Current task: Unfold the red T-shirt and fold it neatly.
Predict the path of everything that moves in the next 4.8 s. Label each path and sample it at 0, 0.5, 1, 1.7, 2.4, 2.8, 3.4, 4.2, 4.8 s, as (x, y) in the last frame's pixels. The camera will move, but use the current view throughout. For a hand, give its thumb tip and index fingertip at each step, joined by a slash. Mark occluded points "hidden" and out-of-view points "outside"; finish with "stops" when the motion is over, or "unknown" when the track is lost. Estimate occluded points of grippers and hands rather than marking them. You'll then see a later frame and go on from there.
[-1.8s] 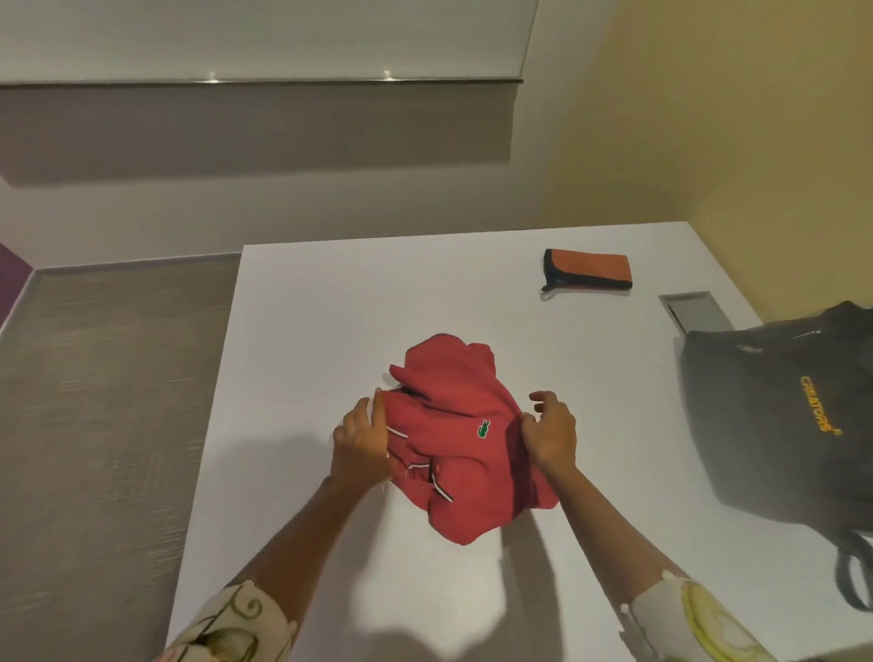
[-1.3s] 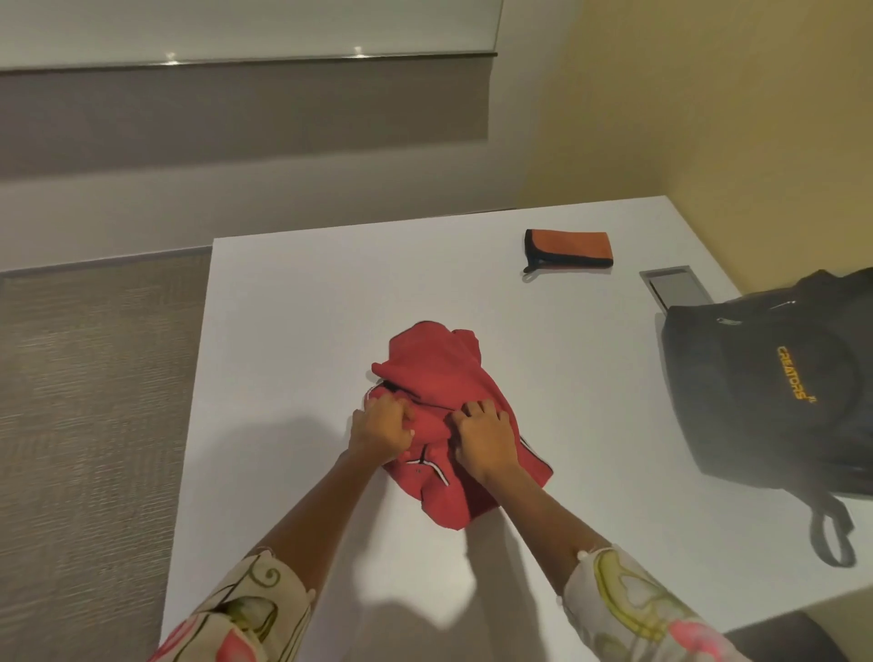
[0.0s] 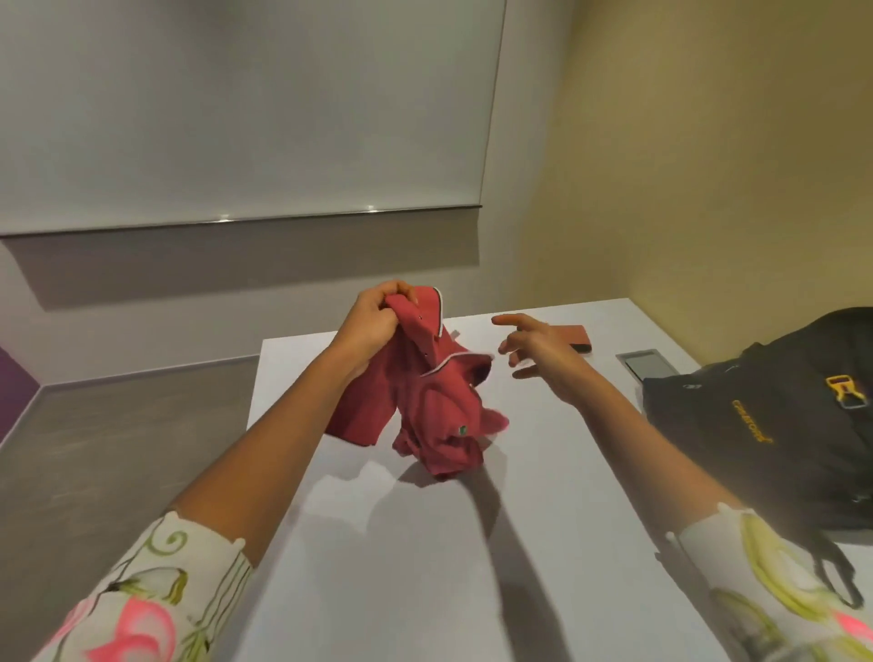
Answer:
red polo T-shirt: (426, 389) (425, 413) (427, 425) (443, 361) (448, 405) (421, 401) (429, 428) (403, 376) (424, 408)
left hand: (391, 325)/(418, 311) (412, 316)/(444, 285) (422, 305)/(421, 282) (424, 248)/(459, 225) (453, 314)/(461, 271) (368, 291)/(393, 295) (455, 298)/(452, 285) (357, 169)/(349, 150) (363, 236)/(352, 227)
right hand: (507, 346)/(493, 327) (466, 338)/(463, 317) (392, 372)/(428, 371) (473, 385)/(462, 381) (426, 277)/(426, 274) (473, 381)/(477, 375) (431, 286)/(437, 259) (513, 404)/(518, 400) (558, 410)/(546, 410)

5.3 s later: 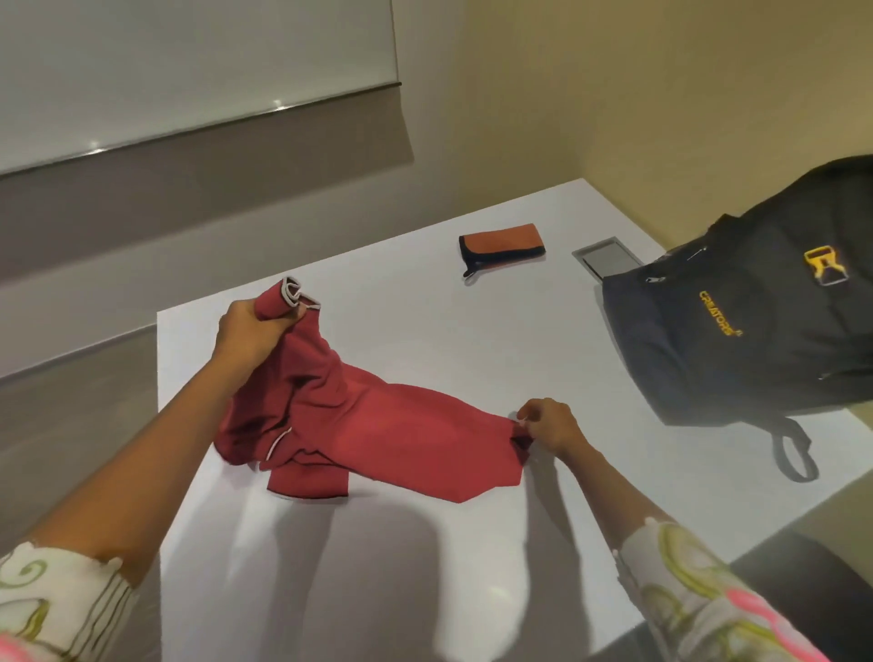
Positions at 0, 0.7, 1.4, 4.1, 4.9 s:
red polo T-shirt: (368, 423) (341, 400) (310, 341) (425, 479) (433, 449)
left hand: (304, 305)/(290, 305) (195, 260)/(181, 264) outside (322, 604)/(309, 569) (334, 506)/(322, 491)
right hand: (522, 428)/(518, 423) (532, 396)/(515, 397) (607, 188)/(590, 187) (566, 489)/(577, 462) (509, 401)/(514, 380)

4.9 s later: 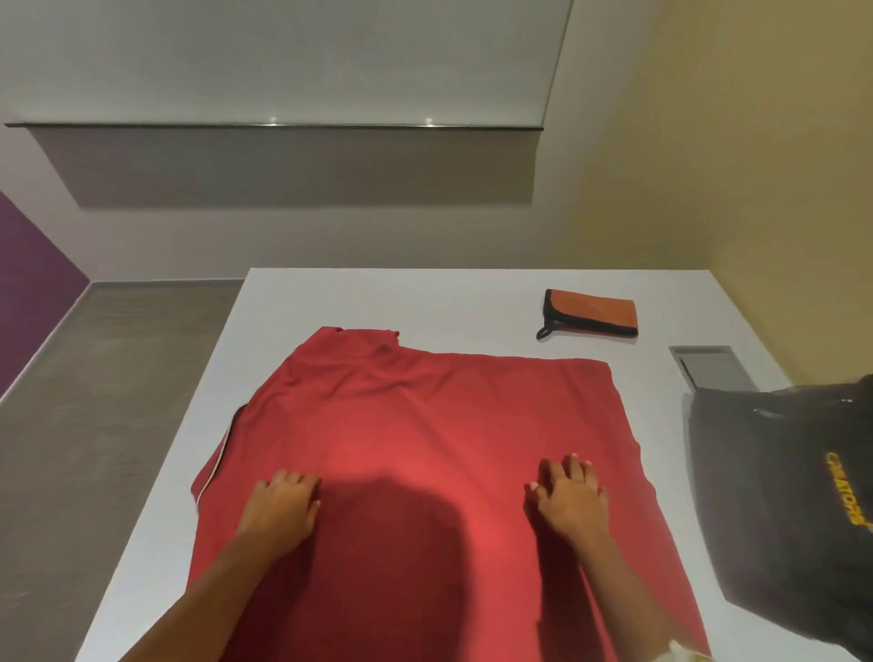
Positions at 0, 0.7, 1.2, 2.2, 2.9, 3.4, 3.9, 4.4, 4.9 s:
red polo T-shirt: (434, 498) (421, 501) (433, 488) (428, 464) (436, 486) (415, 495) (406, 509) (411, 499) (400, 493)
left hand: (314, 513)/(310, 492) (347, 481)/(332, 472) (348, 403)/(352, 360) (332, 409)/(313, 388) (295, 483)/(279, 461) (282, 563)/(266, 525) (261, 513)/(249, 480) (276, 442)/(260, 406) (337, 511)/(319, 464)
right hand: (535, 482)/(550, 461) (508, 449)/(521, 445) (545, 405)/(540, 378) (565, 428)/(581, 415) (531, 474)/(551, 448) (389, 537)/(414, 497) (398, 537)/(433, 497) (471, 520)/(502, 488) (605, 565)/(638, 543)

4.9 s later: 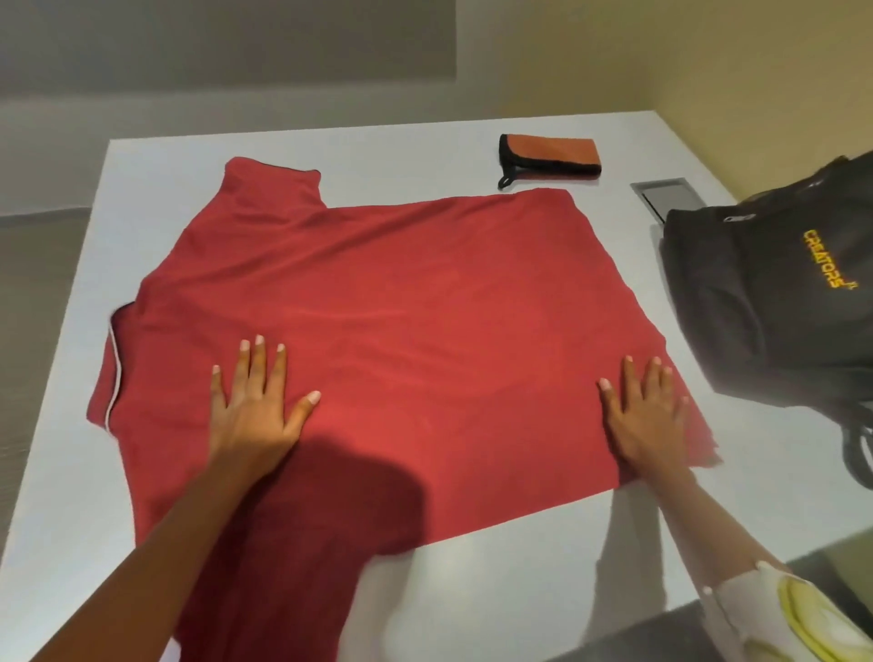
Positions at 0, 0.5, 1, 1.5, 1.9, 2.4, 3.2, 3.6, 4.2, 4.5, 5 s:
red polo T-shirt: (382, 362) (397, 371) (400, 376) (382, 386) (389, 382) (384, 381) (382, 380) (396, 391) (399, 379) (400, 363) (395, 346)
left hand: (310, 392)/(273, 349) (207, 436)/(170, 402) (202, 461)/(170, 422) (90, 437)/(65, 411) (70, 423)/(67, 425) (225, 424)/(198, 390) (314, 475)/(321, 432) (256, 568)/(271, 534) (256, 562)/(254, 530) (241, 529)/(234, 540) (198, 394)/(211, 383)
right hand: (611, 386)/(636, 361) (539, 394)/(566, 367) (257, 537)/(263, 477) (258, 522)/(277, 463) (307, 467)/(326, 419) (403, 431)/(419, 388) (392, 598)/(348, 566) (323, 548)/(337, 551) (432, 526)/(410, 502) (581, 468)/(559, 433) (663, 369)/(656, 372)

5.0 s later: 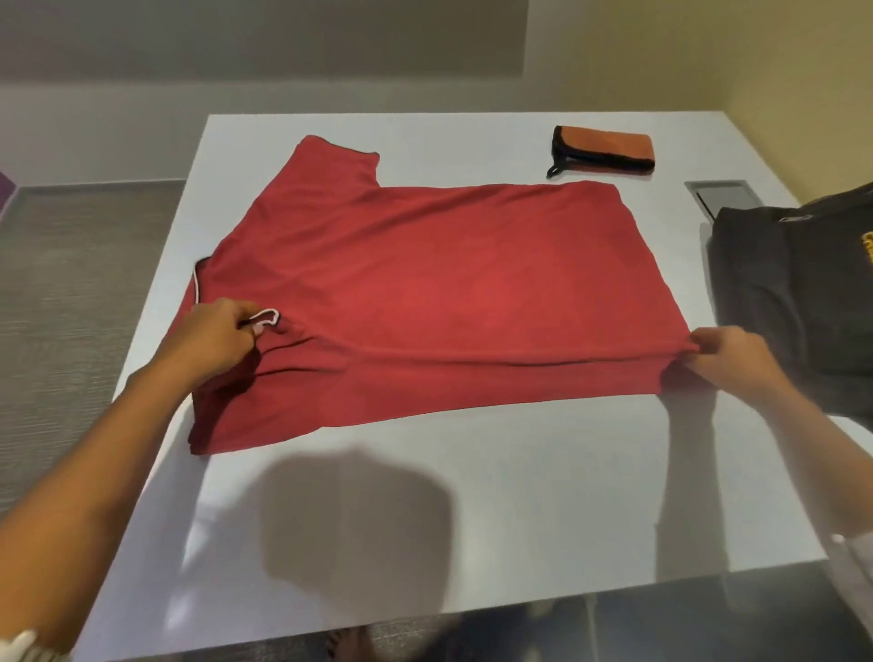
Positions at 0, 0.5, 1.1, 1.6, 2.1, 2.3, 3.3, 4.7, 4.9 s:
red polo T-shirt: (430, 300) (422, 287) (427, 286) (411, 292) (378, 281) (391, 276) (405, 282) (436, 266) (431, 267)
left hand: (261, 318)/(272, 313) (256, 306)/(246, 283) (231, 371)/(216, 391) (225, 362)/(219, 375) (222, 355)/(212, 370) (203, 364)/(181, 383) (325, 355)/(320, 327) (489, 284)/(481, 267) (504, 316)/(488, 287)
right hand: (688, 354)/(681, 356) (656, 310)/(685, 295) (515, 332)/(527, 320) (297, 301)/(327, 284) (288, 203)/(297, 207) (305, 231)/(331, 219) (533, 319)/(551, 296) (646, 268)/(663, 278) (649, 295)/(671, 319)

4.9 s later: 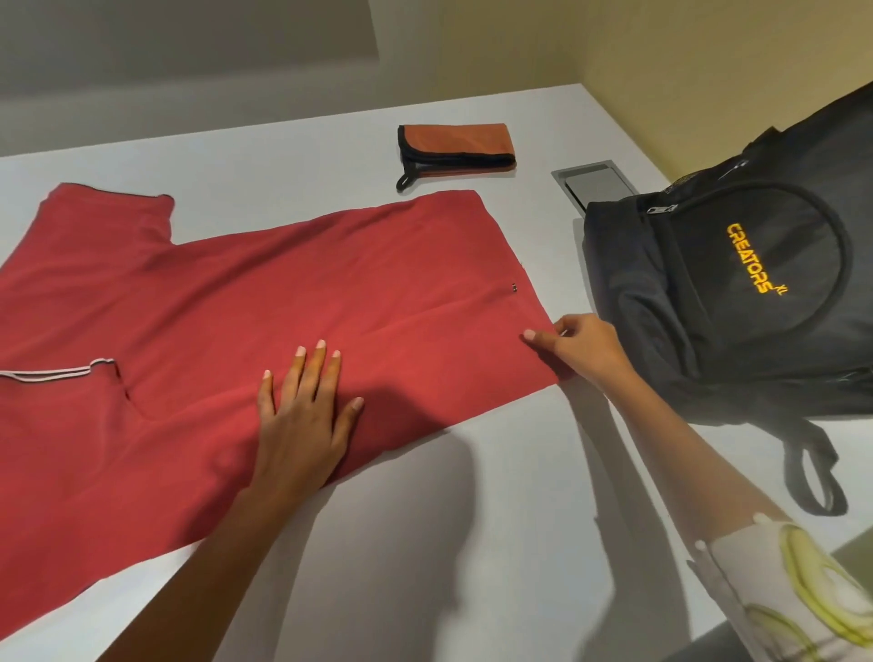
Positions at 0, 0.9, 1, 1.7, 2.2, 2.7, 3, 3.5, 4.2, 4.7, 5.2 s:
red polo T-shirt: (243, 355) (232, 374) (231, 375) (240, 369) (238, 371) (228, 383) (226, 379) (218, 380) (193, 400) (183, 396) (160, 410)
left hand: (354, 398)/(332, 358) (385, 459)/(396, 416) (380, 458)/(397, 420) (334, 396)/(326, 371) (323, 401)/(316, 365) (298, 456)/(232, 402) (199, 453)/(142, 422) (59, 507)/(25, 462) outside outside outside
right hand: (525, 328)/(555, 348) (561, 353)/(558, 359) (544, 361)/(554, 378) (525, 324)/(544, 332) (502, 332)/(511, 313) (430, 354)/(474, 319) (321, 389)/(353, 339) (139, 464)/(174, 399) (42, 436)/(55, 377) (23, 401)/(24, 373) (103, 525)/(69, 519)

